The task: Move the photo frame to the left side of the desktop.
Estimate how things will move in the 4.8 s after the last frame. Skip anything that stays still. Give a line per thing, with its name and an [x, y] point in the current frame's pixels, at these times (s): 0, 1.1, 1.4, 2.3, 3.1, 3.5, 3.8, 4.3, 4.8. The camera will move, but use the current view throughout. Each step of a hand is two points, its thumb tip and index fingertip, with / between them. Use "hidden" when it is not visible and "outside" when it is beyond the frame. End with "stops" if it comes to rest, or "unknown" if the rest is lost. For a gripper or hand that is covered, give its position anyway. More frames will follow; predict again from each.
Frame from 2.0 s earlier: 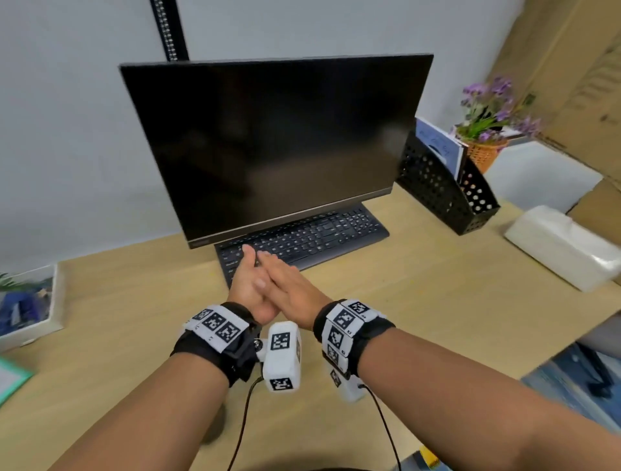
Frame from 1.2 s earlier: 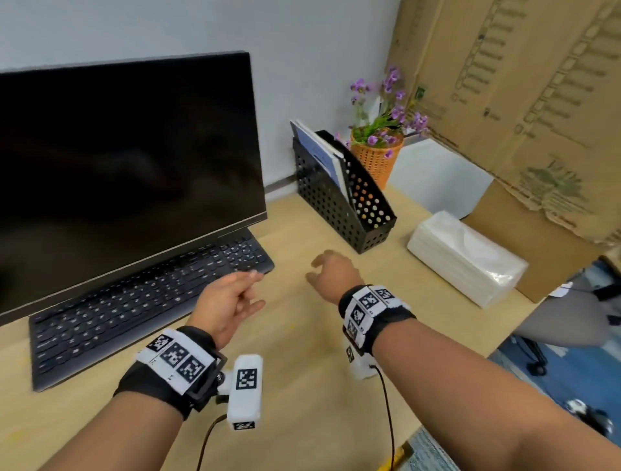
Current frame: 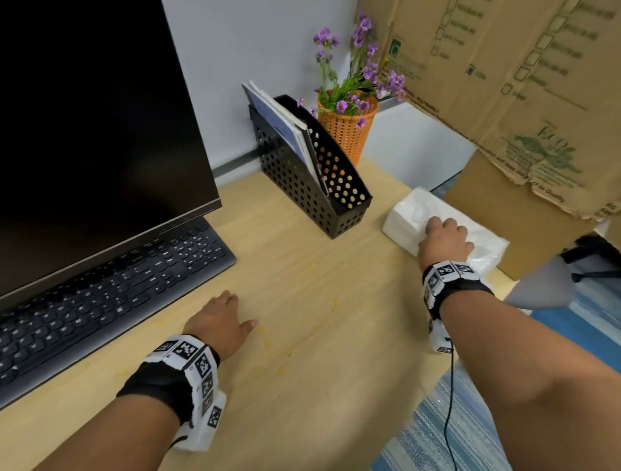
white tissue pack: [444, 234] [329, 246] [234, 280] outside outside outside outside outside outside
left hand: [255, 316]/[234, 289] [222, 291]/[210, 320] [112, 272]/[168, 276] outside outside unknown
right hand: [433, 244]/[433, 231] [338, 232]/[341, 238] [240, 270]/[240, 271] outside outside outside unknown

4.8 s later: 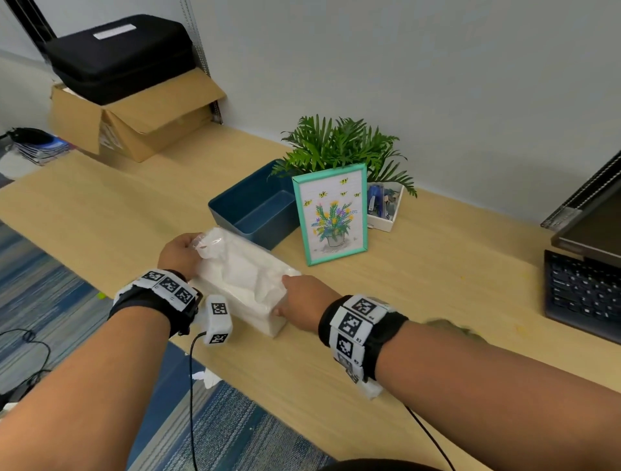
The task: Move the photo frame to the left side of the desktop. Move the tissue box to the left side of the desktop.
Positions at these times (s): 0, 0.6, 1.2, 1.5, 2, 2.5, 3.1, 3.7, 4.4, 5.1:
white tissue pack: [243, 281] [265, 260] [277, 242] stops
black file rack with books: outside outside outside outside outside outside outside outside outside [499, 311]
left hand: [203, 246]/[206, 238] [215, 225]/[215, 219] [408, 243]/[422, 247] [550, 299]/[564, 312] outside outside outside outside outside [501, 336]/[483, 332]
right hand: [278, 305]/[284, 286] [310, 282]/[315, 248] [445, 316]/[440, 304] [592, 368]/[581, 355] outside outside outside outside outside [584, 405]/[559, 386]

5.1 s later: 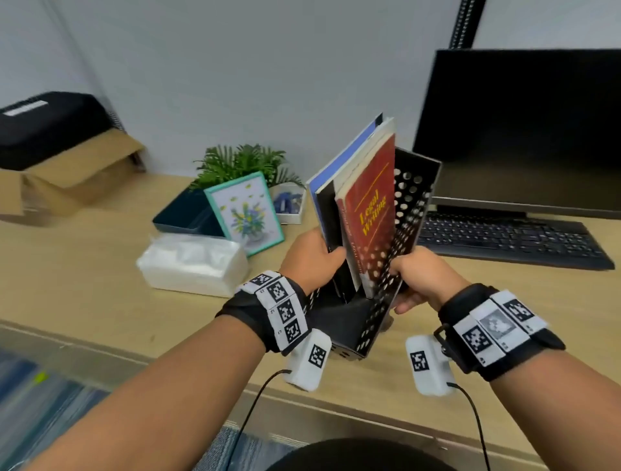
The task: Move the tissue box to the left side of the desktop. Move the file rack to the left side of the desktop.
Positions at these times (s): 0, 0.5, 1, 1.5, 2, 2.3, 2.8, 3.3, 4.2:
black file rack with books: [369, 248] [275, 237] [124, 251] [115, 280] [138, 290] [150, 278] [160, 290] stops
left hand: [344, 245]/[338, 249] [242, 243]/[236, 249] [99, 271]/[86, 289] [105, 307]/[107, 316] [138, 301]/[117, 302] [179, 284]/[134, 303] [251, 246]/[205, 237] [366, 229]/[362, 217] outside
right hand: [399, 272]/[390, 270] [300, 253]/[296, 260] [152, 260]/[152, 233] [176, 275]/[154, 262] [186, 283]/[174, 278] [212, 270]/[203, 258] [293, 256]/[282, 257] [423, 254]/[407, 254] outside

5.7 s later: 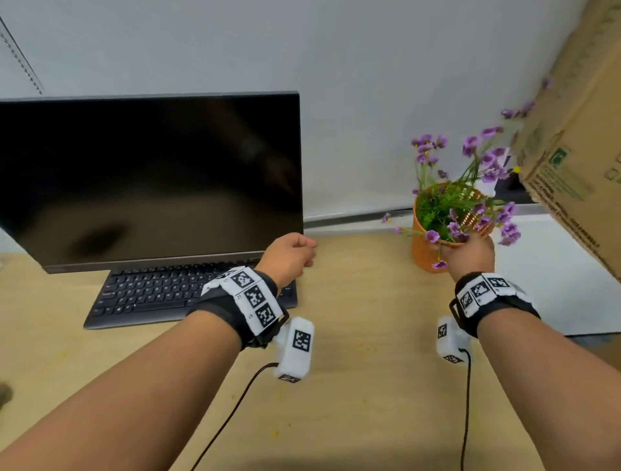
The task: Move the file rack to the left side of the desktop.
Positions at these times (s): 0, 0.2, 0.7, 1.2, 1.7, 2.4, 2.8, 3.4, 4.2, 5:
orange basket of purple flowers: [444, 228] [409, 231] [281, 278] [107, 311] outside outside outside outside outside outside
olive-brown rag: [4, 394] [4, 394] [4, 394] [4, 394] [4, 394] outside [3, 439] outside [11, 431] [53, 428]
left hand: [310, 250]/[317, 245] [313, 266]/[313, 250] [243, 330]/[215, 266] outside outside outside outside outside outside outside
right hand: [431, 244]/[454, 241] [401, 255]/[413, 245] [260, 324]/[273, 300] [12, 375]/[20, 358] outside outside outside outside outside outside

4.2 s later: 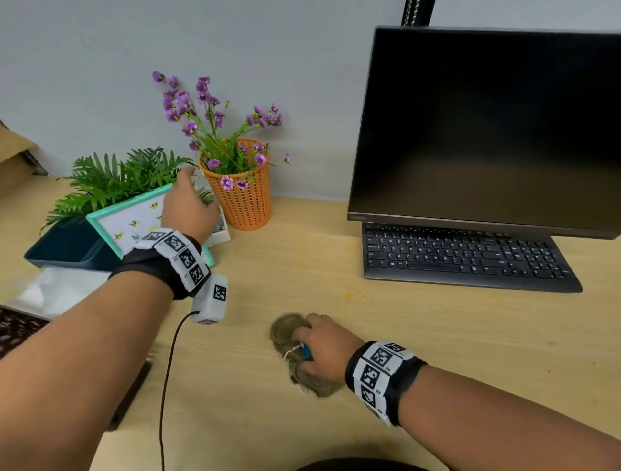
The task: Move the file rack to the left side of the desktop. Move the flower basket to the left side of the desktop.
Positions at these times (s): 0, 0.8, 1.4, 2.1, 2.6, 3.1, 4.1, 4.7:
olive-brown rag: [301, 355] [361, 368] [255, 413] [217, 355] [300, 323] [225, 382] [311, 376] [338, 396]
left hand: [212, 202]/[192, 168] [243, 382]/[231, 326] [202, 355]/[215, 349] [175, 364]/[190, 310] [173, 357]/[189, 344] [187, 340]/[193, 336] [245, 367]/[238, 322] [252, 375]/[240, 317]
right hand: [303, 363]/[294, 336] [370, 352]/[346, 347] [246, 442]/[240, 404] [210, 386]/[189, 353] [290, 350]/[287, 325] [220, 412]/[203, 382] [314, 398]/[294, 374] [341, 422]/[325, 402]

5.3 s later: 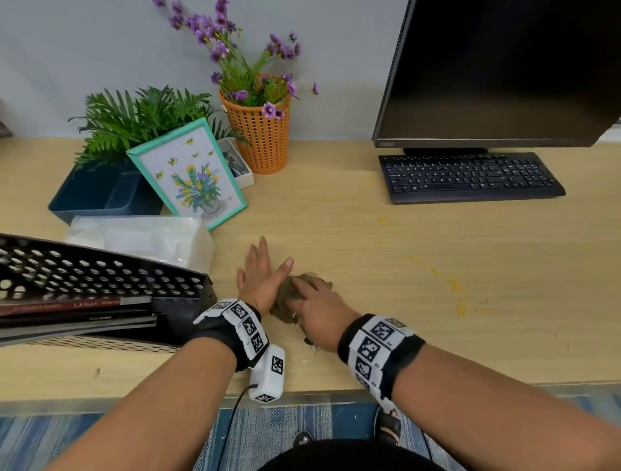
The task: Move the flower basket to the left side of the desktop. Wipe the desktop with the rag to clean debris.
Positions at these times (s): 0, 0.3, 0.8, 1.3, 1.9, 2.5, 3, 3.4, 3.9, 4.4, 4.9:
olive-brown rag: [294, 296] [324, 256] [281, 261] [318, 218] [285, 196] [299, 188] [337, 161] [319, 186] [351, 146] [327, 159] [322, 179]
left hand: [297, 257]/[263, 238] [284, 257]/[266, 238] [275, 251]/[253, 234] [289, 272]/[263, 248] [314, 288]/[267, 242] [318, 281]/[268, 231] [316, 282]/[272, 227] [316, 281]/[272, 227] stops
right hand: [302, 318]/[284, 301] [338, 277]/[321, 255] [272, 286]/[258, 260] [330, 242]/[313, 217] [292, 217]/[290, 199] [303, 200]/[304, 192] [336, 170]/[343, 162] [327, 187]/[323, 188] [345, 155]/[351, 156] [329, 156]/[333, 163] [334, 180]/[321, 176]

